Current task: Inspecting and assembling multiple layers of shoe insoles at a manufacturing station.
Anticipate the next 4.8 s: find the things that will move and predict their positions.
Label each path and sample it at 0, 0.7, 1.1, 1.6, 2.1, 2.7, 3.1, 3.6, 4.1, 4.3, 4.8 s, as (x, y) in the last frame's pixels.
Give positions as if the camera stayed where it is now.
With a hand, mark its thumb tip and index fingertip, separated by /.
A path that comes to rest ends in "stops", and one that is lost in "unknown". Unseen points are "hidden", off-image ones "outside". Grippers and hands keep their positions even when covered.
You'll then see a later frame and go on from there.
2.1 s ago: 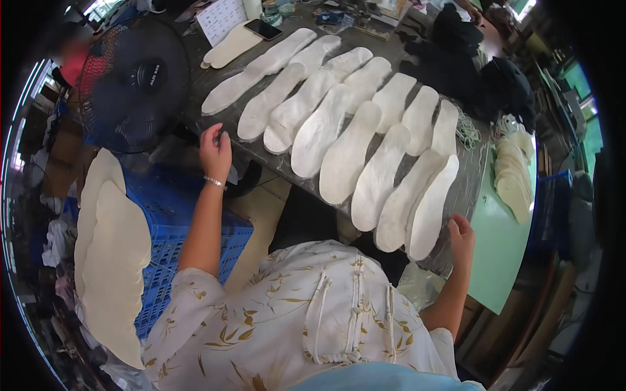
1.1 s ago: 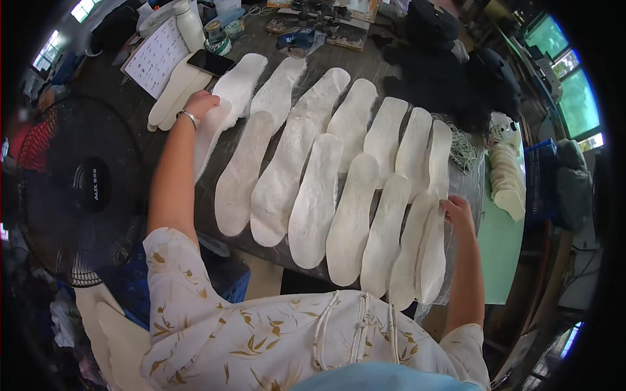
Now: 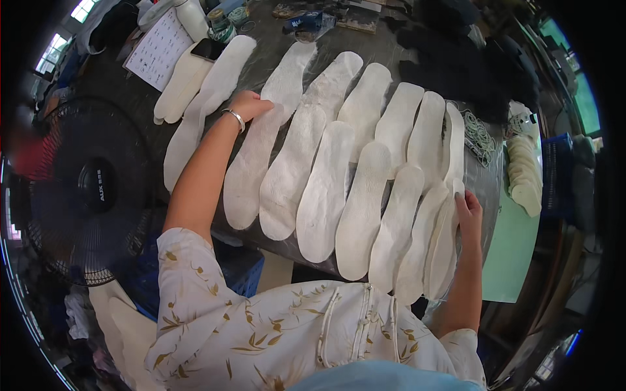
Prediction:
white fleece insole: (251, 166) (220, 143) (221, 145) (218, 139) (204, 141) stops
white fleece insole: (291, 174) (291, 174) (291, 174) (291, 174) (291, 174) (271, 133) (233, 140) (244, 137) (239, 140) (227, 142) (230, 147)
white fleece insole: (325, 193) (325, 193) (325, 193) (325, 193) (325, 193) (325, 193) (325, 193) (325, 193) (325, 193) (325, 193) (307, 187)
white fleece insole: (289, 78) (253, 64) stops
white fleece insole: (332, 83) (332, 83) (332, 83) (332, 83) (332, 83) (318, 77) (254, 64) (259, 66) (256, 62) stops
left hand: (273, 110)/(262, 109) (226, 89)/(208, 81) (207, 81)/(204, 89) (193, 162)/(195, 163) (227, 135)/(216, 120) (282, 97)/(278, 92) (227, 89)/(216, 88) (229, 139)/(214, 137) (218, 173)/(215, 173) (189, 177)/(180, 173) (311, 136)/(293, 122)

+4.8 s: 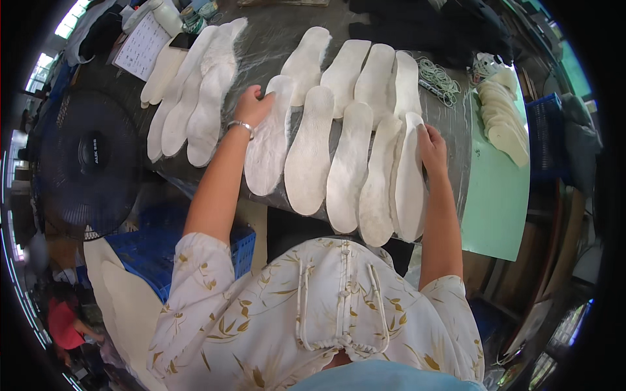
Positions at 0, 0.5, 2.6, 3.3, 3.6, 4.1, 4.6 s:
white fleece insole: (309, 151) (309, 151) (307, 129) (307, 128) (354, 142) (376, 185) (361, 219)
white fleece insole: (269, 137) (239, 131) (234, 119) stops
white fleece insole: (349, 167) (349, 167) (349, 115) (357, 110) stops
white fleece insole: (379, 180) (379, 180) (377, 115) (387, 103) stops
white fleece insole: (410, 178) (414, 178) (390, 95) (391, 89) (404, 81) stops
white fleece insole: (305, 62) (262, 57) (252, 57) stops
white fleece insole: (345, 73) (345, 73) (293, 47) (290, 60) stops
white fleece insole: (375, 81) (375, 81) (322, 41) (309, 41) stops
white fleece insole: (407, 84) (407, 84) (348, 32) (333, 31) stops
left hand: (273, 94)/(258, 87) (230, 75)/(228, 77) (275, 65)/(272, 70) (296, 151)/(284, 141) (353, 166)/(351, 162) (381, 207)/(381, 205) (288, 227)/(280, 216)
right hand: (422, 127)/(419, 126) (426, 132)/(421, 131) (374, 40)/(370, 43) (420, 124)/(415, 128) (460, 90)/(454, 90) (425, 199)/(418, 197) (448, 187)/(442, 181)

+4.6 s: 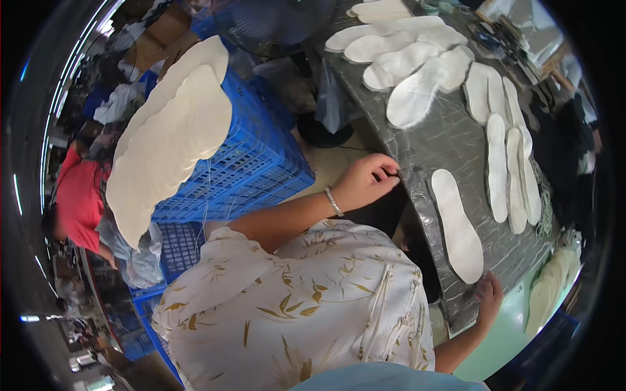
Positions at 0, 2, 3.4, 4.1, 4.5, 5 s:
cream insole marked L: (176, 147) (509, 226) (432, 266) (440, 272) (434, 274) (392, 279)
left hand: (392, 185)/(394, 171) (541, 213)/(574, 155) (427, 177)/(424, 177) (424, 179)/(422, 179) (423, 180)/(421, 180) (413, 175)/(412, 174)
right hand: (491, 280)/(489, 273) (561, 273)/(568, 270) (477, 303)/(477, 305) (486, 301)/(483, 303) (482, 302)/(479, 302) (473, 300)/(474, 298)

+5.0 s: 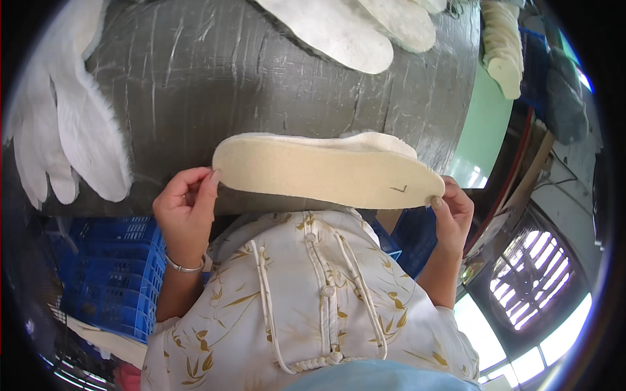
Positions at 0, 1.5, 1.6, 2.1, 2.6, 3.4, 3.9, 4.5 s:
white fleece insole: (337, 142) (337, 142) (337, 142) (337, 142) (344, 165) (295, 140) (276, 173) (398, 243)
cream insole marked L: (328, 173) (320, 173) (322, 174) (341, 187) (380, 176) (275, 210) (97, 78) (468, 334)
left hand: (214, 177)/(211, 173) (190, 174)/(186, 171) (193, 179)/(185, 170) (388, 194)/(400, 183) (371, 191)/(370, 170) (238, 234)/(193, 182) unknown
right hand: (432, 200)/(432, 193) (408, 186)/(408, 188) (407, 186)/(406, 187) (411, 176)/(404, 176) (398, 172)/(401, 168) (353, 165)/(361, 159) (390, 259)/(397, 286) (495, 314)/(508, 350)

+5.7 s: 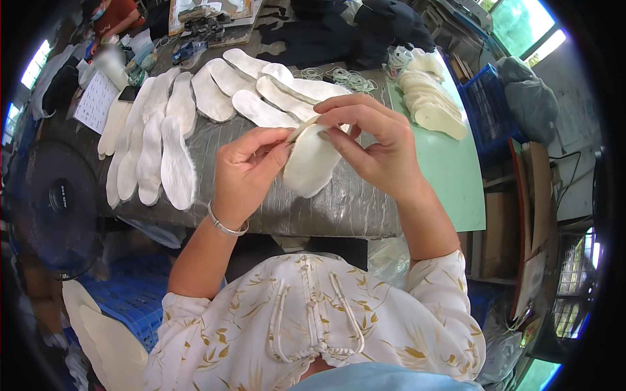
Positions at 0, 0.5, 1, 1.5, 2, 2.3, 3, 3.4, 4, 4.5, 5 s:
white fleece insole: (311, 162) (294, 157) (285, 159) (274, 161) (308, 148) (323, 150) (281, 192) (270, 196) (263, 192) (292, 171) (301, 176)
cream insole marked L: (301, 130) (302, 120) (295, 127) (281, 127) (317, 99) (314, 132) (279, 183) (268, 189) (258, 183) (284, 152) (302, 169)
left hand: (289, 147)/(293, 134) (244, 132)/(254, 117) (231, 141)/(239, 125) (209, 124)/(220, 117) (299, 165)/(266, 98) (294, 176)/(292, 161) (271, 200)/(263, 169) (258, 201)/(260, 190) (257, 201)/(244, 165) (290, 168)/(289, 145) (299, 179)/(305, 167)
right hand: (332, 132)/(327, 123) (312, 140)/(317, 119) (308, 156)/(309, 137) (301, 177)/(295, 152) (334, 122)/(327, 113) (370, 139)/(363, 122) (313, 184)/(310, 177) (303, 194)/(299, 181) (298, 185)/(290, 178) (318, 162)/(311, 144) (343, 174)/(341, 144)

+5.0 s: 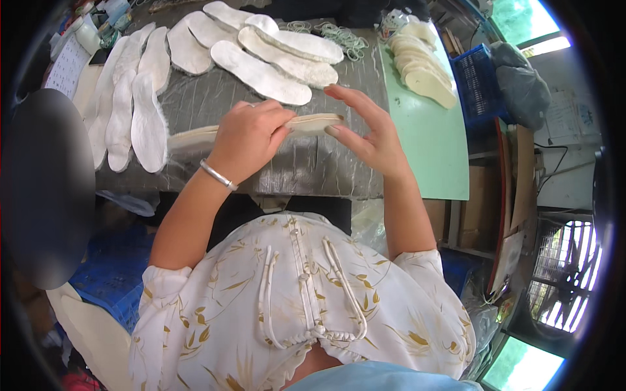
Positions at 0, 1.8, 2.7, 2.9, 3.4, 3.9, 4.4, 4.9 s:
white fleece insole: (289, 128) (365, 126) (436, 99) stops
cream insole marked L: (291, 119) (356, 142) (435, 97) stops
white fleece insole: (260, 73) (260, 73) (260, 73) (260, 73) (260, 96) (271, 105) (268, 102) (269, 108)
white fleece insole: (289, 60) (289, 60) (289, 60) (289, 60) (289, 60) (294, 81) (304, 72) (304, 72)
left hand: (285, 132)/(292, 119) (311, 120)/(317, 131) (244, 155)/(244, 151) (251, 152)/(252, 147) (227, 167)/(228, 160) (296, 151)/(300, 141) (296, 144)/(298, 139) (223, 90)/(227, 83)
right hand: (337, 128)/(335, 96) (376, 143)/(369, 124) (430, 89)/(436, 76) (333, 97)/(336, 85) (301, 139)/(305, 135) (334, 118)/(336, 115) (332, 118)/(336, 122) (321, 140)/(321, 145)

